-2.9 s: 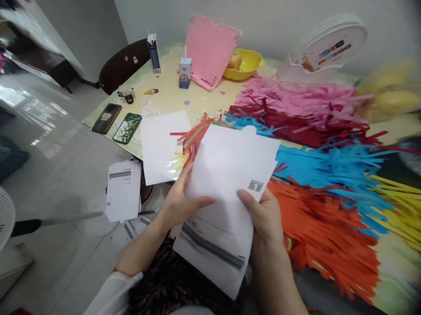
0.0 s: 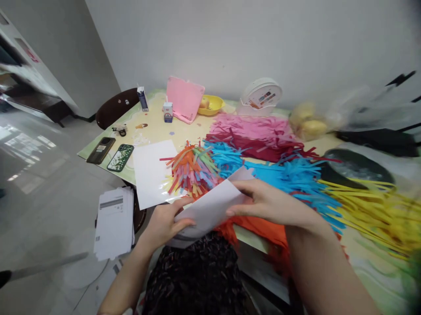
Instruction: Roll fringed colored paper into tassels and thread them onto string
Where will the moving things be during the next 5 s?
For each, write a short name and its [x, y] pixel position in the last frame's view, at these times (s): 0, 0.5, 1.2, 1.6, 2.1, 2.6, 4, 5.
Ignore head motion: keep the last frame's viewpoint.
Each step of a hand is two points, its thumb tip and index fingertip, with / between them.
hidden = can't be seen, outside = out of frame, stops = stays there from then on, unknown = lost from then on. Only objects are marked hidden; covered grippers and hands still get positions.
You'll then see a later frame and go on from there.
white cardboard envelope with tassel picture: [210, 208] [208, 207] [209, 200] [203, 221] [193, 211] [190, 199] [201, 229] [200, 241]
left hand: [195, 224]/[191, 201] [200, 222]/[193, 190] [186, 209]/[188, 207] [181, 192]/[182, 201] [162, 178]/[166, 187] [163, 183]/[167, 190] [178, 196]/[170, 199] [172, 205]/[183, 211]
right hand: [222, 211]/[220, 202] [226, 198]/[225, 201] [224, 190]/[218, 191] [229, 191]/[217, 197] [214, 197]/[220, 214] [211, 199]/[206, 199] [228, 205]/[231, 202] [224, 208]/[216, 216]

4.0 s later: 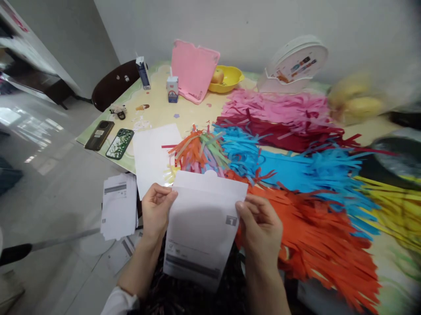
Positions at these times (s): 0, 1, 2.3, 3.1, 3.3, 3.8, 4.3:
white cardboard envelope with tassel picture: [203, 229] [201, 245] [196, 248] [194, 244] [197, 240] [180, 212] [177, 216]
left hand: [177, 192]/[168, 194] [171, 202]/[182, 209] [193, 203]/[198, 198] [135, 127]/[141, 123] [133, 118]/[137, 118] [178, 171]/[178, 177] [179, 170]/[168, 186]
right hand: [236, 203]/[240, 199] [231, 210]/[221, 216] [212, 209]/[206, 213] [210, 204]/[204, 208] [214, 204]/[209, 206] [212, 189]/[208, 182] [211, 208]/[203, 206]

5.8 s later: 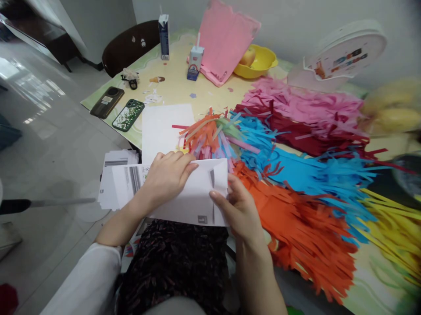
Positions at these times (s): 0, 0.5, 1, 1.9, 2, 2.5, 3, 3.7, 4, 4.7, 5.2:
white cardboard envelope with tassel picture: [181, 192] [174, 207] [155, 207] [99, 167] [100, 168] [120, 176] [121, 179] [120, 180] [120, 181] [129, 193] [176, 198]
glossy white sticker sheet: [165, 132] [165, 132] [165, 132] [154, 140] [154, 140] [153, 142] [156, 143] [157, 144] [158, 144] [155, 147] [155, 147]
left hand: [196, 164]/[194, 163] [196, 183]/[191, 176] [160, 184]/[160, 188] [133, 174]/[139, 176] [133, 176]/[140, 177] [156, 185]/[159, 183] [157, 185]/[161, 182] [156, 185]/[162, 182] [157, 184]/[162, 181] [156, 191]/[160, 193] [159, 167]/[162, 166]
right hand: [210, 190]/[209, 174] [195, 191]/[191, 190] [175, 201]/[183, 212] [188, 163]/[186, 155] [188, 162]/[187, 156] [180, 170]/[177, 169] [180, 175]/[176, 172] [186, 174]/[180, 170] [186, 173]/[180, 170] [214, 173]/[228, 165] [187, 180]/[201, 165]

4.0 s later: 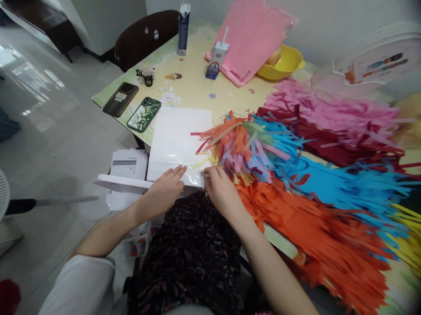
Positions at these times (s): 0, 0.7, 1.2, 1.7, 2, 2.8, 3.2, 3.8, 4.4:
white cardboard envelope with tassel picture: [137, 186] [151, 201] [220, 215] [213, 210] [185, 185] [179, 136] [180, 133] [187, 134] [188, 134]
bunch of multicolored paper tassels: [238, 148] [238, 148] [238, 148] [238, 148] [238, 148] [231, 147] [247, 163] [230, 187] [219, 176]
left hand: [176, 190]/[180, 186] [181, 200]/[184, 201] [198, 179]/[199, 176] [198, 181]/[194, 178] [131, 145]/[136, 138] [190, 172]/[189, 156] [188, 166]/[195, 159] [190, 167]/[196, 162] [190, 169]/[197, 162]
right hand: [209, 179]/[201, 175] [255, 185]/[272, 177] [232, 196]/[253, 179] [225, 183]/[240, 167] [224, 217]/[218, 195] [234, 148]/[224, 131] [258, 183]/[246, 154] [234, 184]/[211, 171] [207, 182]/[197, 170]

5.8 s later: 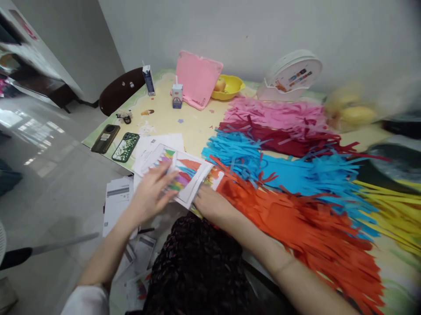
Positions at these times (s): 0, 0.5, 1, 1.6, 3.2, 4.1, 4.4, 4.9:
white cardboard envelope with tassel picture: [176, 175] [190, 271] [204, 227] [222, 202] [224, 225] [223, 248] [222, 250] [223, 254]
bunch of multicolored paper tassels: [207, 181] [224, 243] [238, 212] [231, 174] [235, 197] [226, 214] stops
left hand: [179, 191]/[181, 173] [183, 283]/[190, 260] [191, 231]/[185, 218] [218, 211]/[207, 198] [215, 226]/[210, 225] [199, 206]/[202, 207] [200, 207]/[197, 194] [205, 217]/[209, 215]
right hand: [188, 199]/[179, 190] [227, 282]/[231, 293] unknown

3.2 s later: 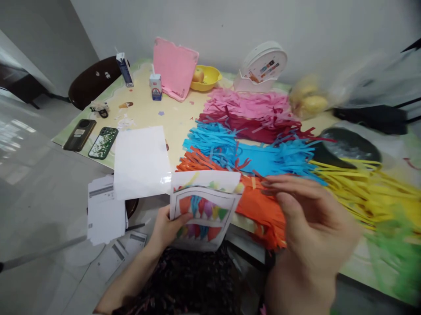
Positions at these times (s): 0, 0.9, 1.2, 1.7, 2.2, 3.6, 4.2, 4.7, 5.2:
white cardboard envelope with tassel picture: [203, 213] [200, 234] [199, 236] [199, 240] [199, 237] [198, 238] [198, 239] stops
bunch of multicolored paper tassels: [212, 186] [204, 202] [203, 202] [203, 204] [202, 206] hidden hidden hidden hidden
left hand: [194, 214]/[190, 214] [177, 198]/[181, 198] [179, 198]/[176, 186] [183, 207]/[187, 205] [186, 197]/[191, 196] [192, 201]/[198, 197] [193, 201]/[195, 195] [193, 203]/[199, 204] [190, 212]/[202, 206]
right hand: [258, 194]/[252, 187] [228, 203]/[228, 204] [226, 204]/[225, 193] [227, 212]/[214, 207] [223, 199]/[212, 199] [218, 204]/[207, 200] [217, 206]/[206, 201] [220, 206]/[209, 203] [221, 206]/[211, 204]

